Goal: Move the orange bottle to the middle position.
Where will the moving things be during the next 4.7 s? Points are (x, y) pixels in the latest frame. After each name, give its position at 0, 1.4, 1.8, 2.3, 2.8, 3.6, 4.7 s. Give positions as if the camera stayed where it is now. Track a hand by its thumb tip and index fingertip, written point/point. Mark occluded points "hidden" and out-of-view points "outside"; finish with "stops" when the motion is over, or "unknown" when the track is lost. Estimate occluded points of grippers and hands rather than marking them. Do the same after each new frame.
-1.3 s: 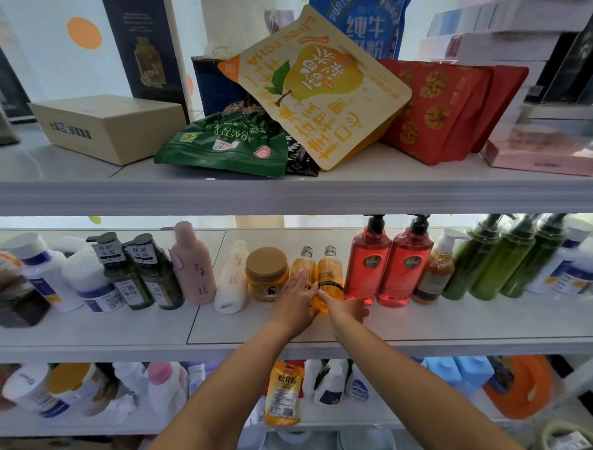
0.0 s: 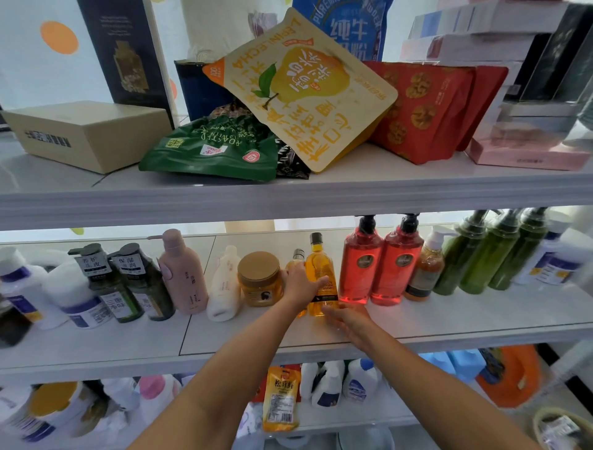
amber bottle with black cap: (296, 274) (296, 274) (297, 282) (295, 284) (296, 286) (294, 278) (297, 273)
left hand: (327, 275)/(304, 262) (324, 284)/(307, 256) (290, 287)/(281, 285) (291, 286)/(279, 305) (300, 291)/(284, 300) (296, 310)/(292, 296) (290, 297)/(288, 296)
right hand: (318, 312)/(322, 306) (322, 309)/(327, 307) (296, 292)/(305, 296) (294, 296)/(302, 294) (302, 298)/(304, 298) (301, 316)/(308, 298) (309, 309)/(309, 302)

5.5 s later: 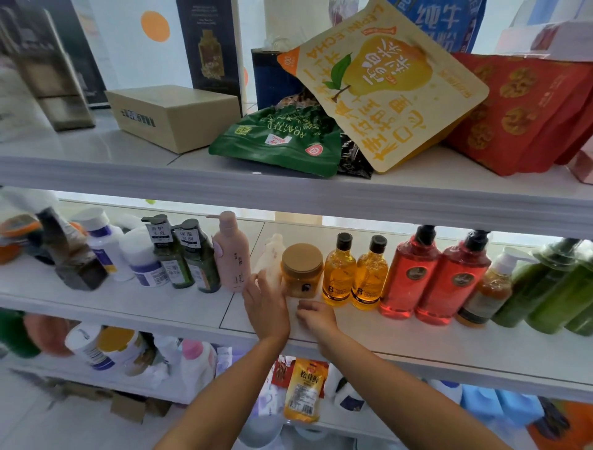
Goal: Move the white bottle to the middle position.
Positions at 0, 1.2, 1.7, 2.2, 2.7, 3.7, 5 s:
left hand: (281, 288)/(266, 277) (268, 284)/(259, 288) (262, 295)/(259, 291) (266, 294)/(260, 285) (268, 294)/(260, 283) (263, 293)/(255, 288) (227, 327)/(229, 312)
right hand: (297, 314)/(297, 304) (258, 287)/(271, 291) (264, 300)/(270, 296) (265, 296)/(276, 288) (265, 294)/(277, 287) (270, 295)/(280, 289) (235, 315)/(244, 299)

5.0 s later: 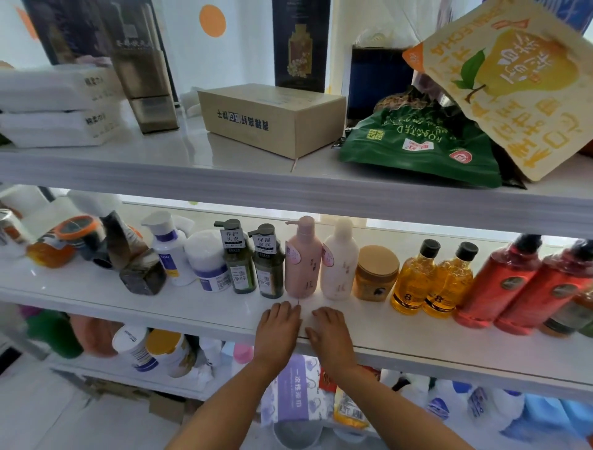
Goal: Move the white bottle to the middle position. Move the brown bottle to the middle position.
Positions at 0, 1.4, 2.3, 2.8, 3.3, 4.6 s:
brown spray bottle with white head: (142, 267) (142, 263) (132, 253) (129, 252) (136, 248) (142, 247)
left hand: (295, 334)/(296, 318) (136, 268)/(140, 280) (122, 280)/(129, 279) (121, 281)/(128, 273) (128, 281)/(132, 269) (133, 273)/(110, 260)
right hand: (308, 322)/(313, 306) (141, 269)/(158, 282) (131, 286)/(144, 281) (131, 285)/(147, 278) (139, 283)/(154, 276) (153, 280)/(157, 282)

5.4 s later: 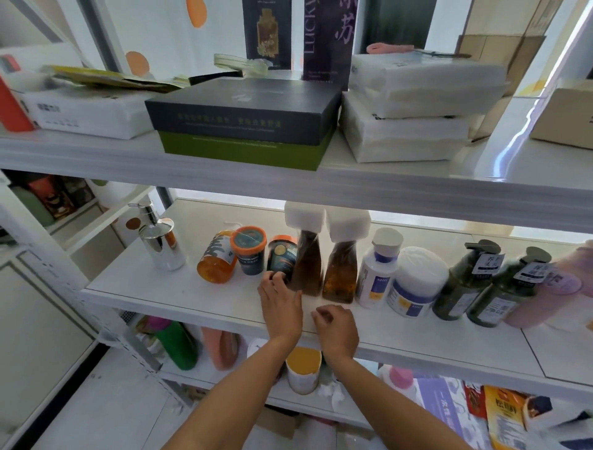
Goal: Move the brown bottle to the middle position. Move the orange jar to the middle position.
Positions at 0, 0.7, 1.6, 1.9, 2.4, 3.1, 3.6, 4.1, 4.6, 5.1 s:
left hand: (301, 295)/(284, 275) (263, 287)/(266, 263) (274, 272)/(273, 274) (270, 279)/(269, 274) (266, 287)/(266, 278) (264, 293)/(265, 269) (268, 294)/(264, 260) (269, 288)/(266, 252) (225, 265)/(220, 244) (227, 250)/(244, 230)
right hand: (315, 310)/(316, 308) (269, 290)/(281, 263) (280, 271)/(283, 277) (275, 280)/(283, 283) (273, 287)/(281, 287) (279, 288)/(283, 282) (280, 292)/(284, 274) (277, 289)/(281, 271) (256, 298)/(256, 276) (249, 292)/(255, 263)

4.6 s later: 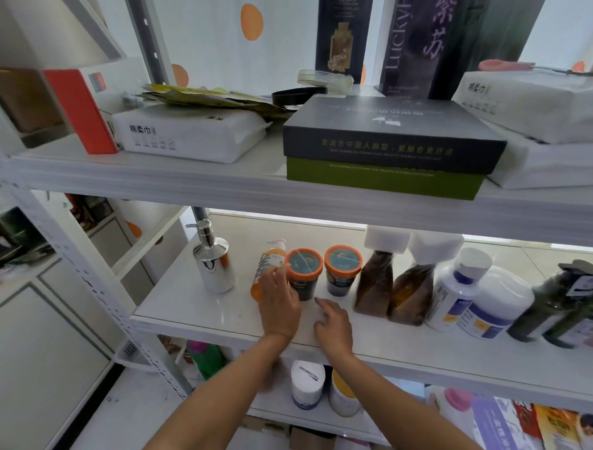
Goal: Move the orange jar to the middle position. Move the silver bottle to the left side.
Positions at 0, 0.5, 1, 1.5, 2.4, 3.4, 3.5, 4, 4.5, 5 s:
orange pump bottle: (269, 273) (269, 273) (269, 273) (273, 275) (271, 273) (260, 266) (256, 263) (260, 266) (266, 265) (267, 263)
left hand: (288, 287)/(285, 266) (286, 270)/(303, 249) (294, 264)/(307, 246) (310, 247)/(302, 241) (280, 271)/(260, 271) (258, 287)/(256, 278) (257, 288)/(255, 274) (264, 293)/(252, 273) (259, 299)/(256, 282) (216, 282)/(206, 271)
right hand: (321, 321)/(316, 297) (311, 315)/(312, 283) (311, 315)/(315, 281) (312, 315)/(314, 283) (290, 303)/(287, 300) (267, 293)/(271, 290) (266, 293)/(274, 286) (272, 294)/(280, 285) (273, 300)/(280, 289) (215, 292)/(236, 271)

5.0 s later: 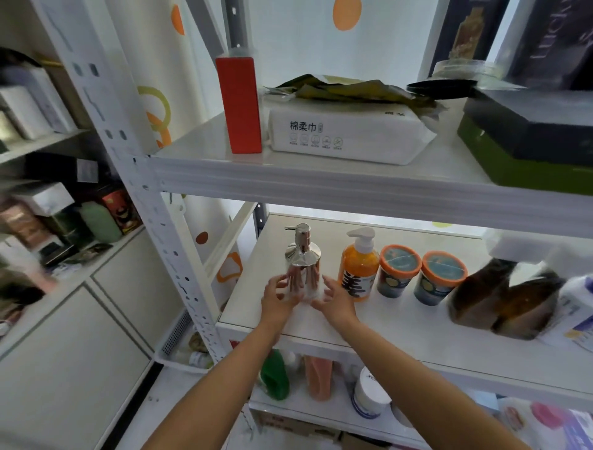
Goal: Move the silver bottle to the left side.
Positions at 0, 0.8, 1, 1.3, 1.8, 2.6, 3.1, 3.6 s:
silver pump dispenser: (303, 270) (309, 266) (310, 267) (309, 267) (309, 265) (316, 260) stops
left hand: (305, 289)/(289, 277) (302, 296)/(294, 269) (305, 292)/(288, 263) (297, 292)/(297, 267) (305, 283)/(295, 269) (318, 278)/(311, 262) (315, 287)/(308, 261) (317, 295)/(308, 261)
right hand: (306, 300)/(320, 276) (317, 299)/(323, 273) (308, 297)/(317, 275) (309, 302)/(317, 280) (311, 308)/(320, 283) (317, 306)/(332, 276) (320, 310)/(326, 278) (314, 314)/(323, 277)

